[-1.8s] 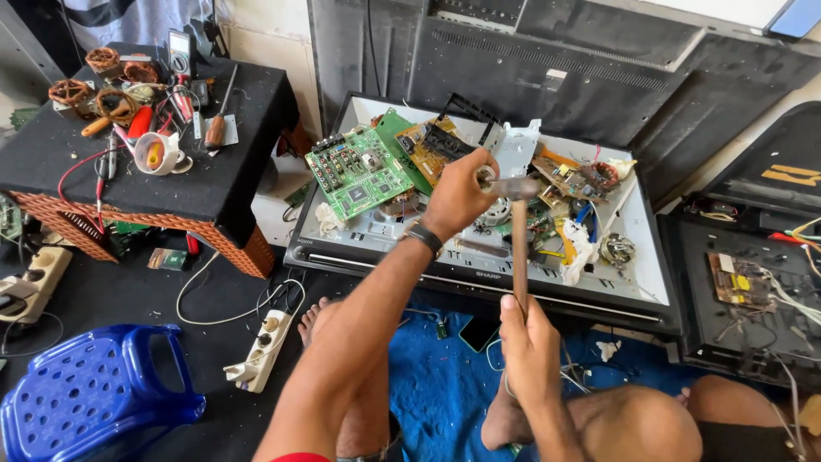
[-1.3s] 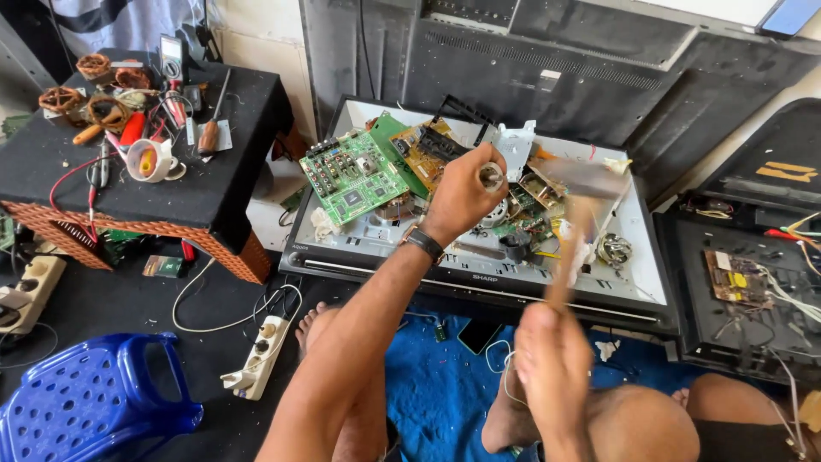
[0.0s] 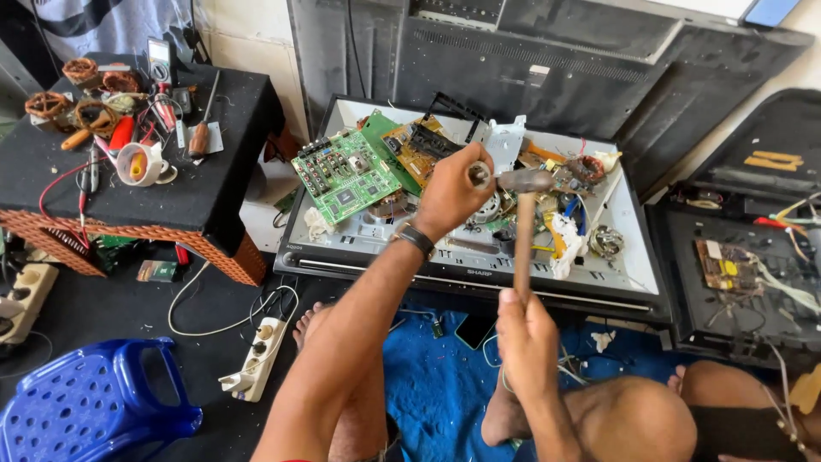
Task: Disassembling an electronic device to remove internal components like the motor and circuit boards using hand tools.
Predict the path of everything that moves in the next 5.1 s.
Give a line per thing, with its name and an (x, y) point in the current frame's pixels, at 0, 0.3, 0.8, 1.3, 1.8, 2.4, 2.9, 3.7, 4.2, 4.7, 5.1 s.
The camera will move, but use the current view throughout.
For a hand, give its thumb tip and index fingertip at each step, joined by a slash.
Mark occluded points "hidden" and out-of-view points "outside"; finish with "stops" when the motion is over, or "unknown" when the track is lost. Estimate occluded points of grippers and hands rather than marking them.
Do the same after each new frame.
wooden-handled hammer: (525, 231) (541, 241) (621, 285) (510, 236) (522, 241) (725, 423) (527, 251) (520, 247) (673, 454) (515, 238) (658, 439)
right hand: (510, 301)/(500, 320) (514, 304)/(503, 313) (531, 328)/(526, 323) (503, 302)/(494, 315) (503, 305)/(493, 319) (593, 373)/(568, 369) (500, 307)/(493, 320) (496, 307)/(487, 315) (597, 391)/(580, 375) (494, 292)/(486, 303) (568, 368)/(545, 352)

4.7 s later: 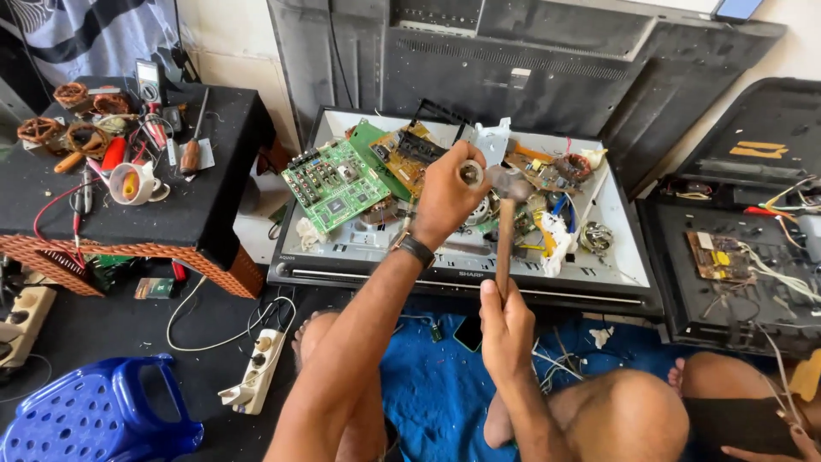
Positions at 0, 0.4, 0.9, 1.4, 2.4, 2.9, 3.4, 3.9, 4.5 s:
wooden-handled hammer: (505, 234) (648, 418) (489, 229) (484, 224) (497, 228) (525, 236) (502, 240) (638, 317) (514, 225)
cylindrical metal motor rotor: (471, 173) (466, 173) (466, 172) (464, 173) (467, 173) (467, 175) (466, 176) (467, 174) (455, 166)
left hand: (483, 180)/(479, 169) (479, 176)/(477, 168) (480, 183)/(476, 171) (479, 179)/(477, 171) (475, 180)/(476, 167) (485, 179)/(478, 167) (486, 183)/(477, 170) (481, 174)/(478, 166) (478, 163)/(467, 154)
right hand: (488, 287)/(480, 299) (559, 356)/(538, 343) (478, 283)/(471, 297) (487, 287)/(479, 300) (487, 284)/(480, 307) (504, 297)/(493, 303) (486, 292)/(477, 303) (527, 311)/(516, 321) (492, 277)/(489, 296)

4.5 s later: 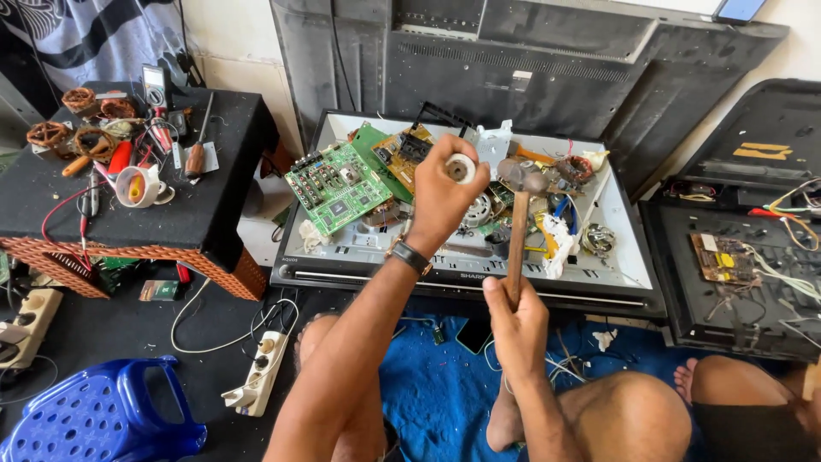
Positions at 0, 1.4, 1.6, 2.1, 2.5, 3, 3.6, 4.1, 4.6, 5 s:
wooden-handled hammer: (518, 227) (520, 206) (517, 187) (461, 194) (458, 216) (445, 230) (470, 248) stops
cylindrical metal motor rotor: (459, 168) (413, 164) (420, 167) (383, 162) (402, 169) (395, 171) (424, 209) (443, 207) hidden hidden
thin steel motor shaft: hidden (491, 240) (487, 211) (461, 214) (468, 208) (478, 199) (494, 185) (489, 195) (481, 192) (476, 186)
left hand: (483, 165)/(472, 156) (399, 132)/(415, 149) (398, 143)/(429, 151) (363, 142)/(402, 151) (382, 149)/(413, 156) (378, 148)/(408, 161) (434, 182)/(436, 181) (458, 176)/(456, 176) (468, 176)/(467, 176) (472, 183)/(472, 181)
right hand: (495, 278)/(492, 298) (502, 255)/(494, 259) (510, 234)/(507, 236) (481, 228)/(485, 238) (470, 232)/(475, 230) (462, 243)/(458, 235) (544, 200)/(542, 189) (519, 218)/(519, 205) (512, 220)/(493, 220) (500, 222)/(495, 215)

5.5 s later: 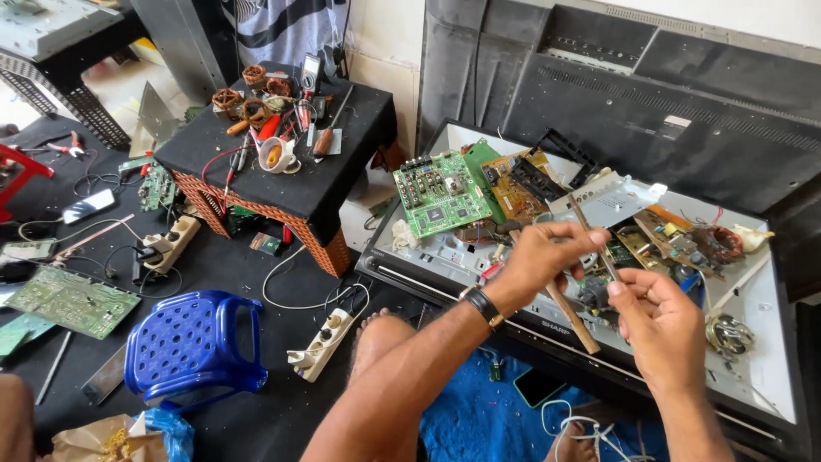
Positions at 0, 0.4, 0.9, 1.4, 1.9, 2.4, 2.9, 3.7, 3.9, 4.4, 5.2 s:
cylindrical metal motor rotor: hidden (539, 220) (518, 202) (536, 206) (557, 260) hidden hidden hidden hidden hidden hidden
thin steel motor shaft: (594, 239) (642, 246) (658, 265) (644, 253) (607, 242) (610, 247) (615, 264) (604, 261) (607, 250) (652, 250) (571, 243)
left hand: (598, 240)/(596, 249) (542, 196)/(555, 203) (500, 174)/(531, 192) (515, 183)/(547, 199) (580, 222)/(591, 221) (620, 251)/(610, 262) (604, 229)/(598, 242) (603, 233)/(596, 243) (608, 239)/(603, 249) (544, 278)/(542, 263) (575, 254)/(581, 261)
right hand: (615, 293)/(616, 279) (659, 283)/(635, 271) (646, 292)/(630, 283) (630, 291)/(613, 279) (611, 279)/(597, 271) (616, 287)/(609, 278) (615, 292)/(609, 284) (606, 291)/(601, 284) (608, 285)/(604, 278) (654, 285)/(655, 273) (580, 287)/(579, 266)

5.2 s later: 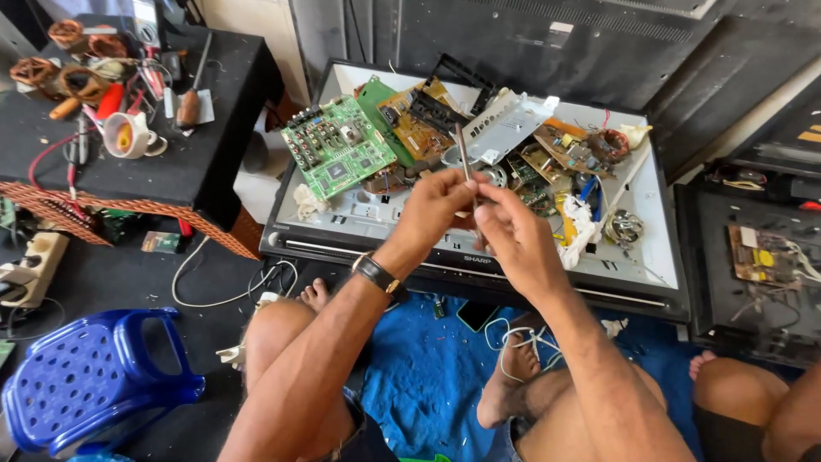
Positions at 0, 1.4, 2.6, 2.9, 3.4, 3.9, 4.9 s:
thin steel motor shaft: (466, 167) (427, 189) (474, 210) (477, 207) (480, 203) stops
flat metal file: hidden (470, 232) (519, 194) (503, 191) (507, 182) (510, 180) (507, 199)
left hand: (472, 178)/(480, 184) (397, 155)/(450, 183) (476, 207)/(493, 186) (480, 207)/(491, 184) stops
right hand: (482, 210)/(479, 189) (482, 235)/(489, 246) (530, 210)/(529, 197) (505, 210)/(509, 198) (513, 201)/(503, 203) (536, 189)/(515, 183) (504, 211)/(502, 184)

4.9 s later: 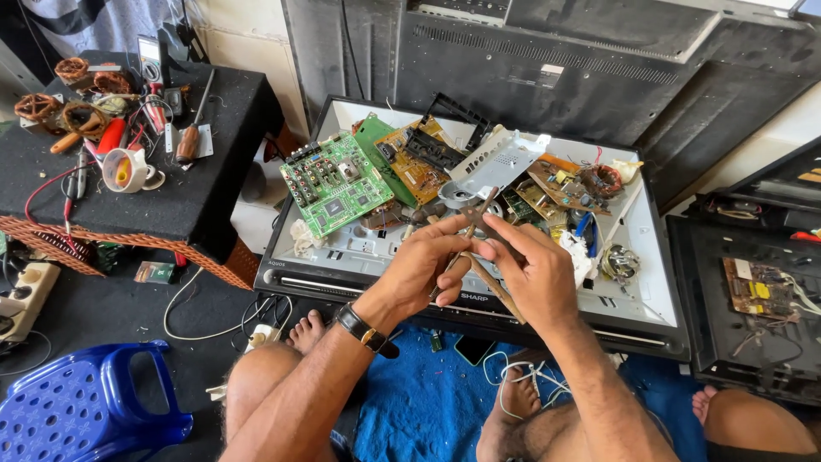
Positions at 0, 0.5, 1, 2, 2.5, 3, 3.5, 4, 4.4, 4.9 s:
flat metal file: (494, 234) (492, 232) (493, 239) (488, 237) (489, 252) (468, 215) (449, 226) (450, 224) (472, 217) (452, 224)
left hand: (463, 240)/(479, 213) (461, 242)/(481, 211) (462, 244)/(487, 209) (443, 207)/(477, 213) (422, 195)/(483, 216) (447, 226)/(478, 231) (460, 239)/(474, 211) stops
right hand: (491, 245)/(489, 218) (493, 247)/(507, 204) (488, 253)/(505, 208) (516, 253)/(509, 206) (485, 254)/(476, 239) (487, 246)/(474, 219) (491, 248)/(471, 222) (493, 241)/(470, 217) (488, 238)/(473, 212) (468, 248)/(473, 217)

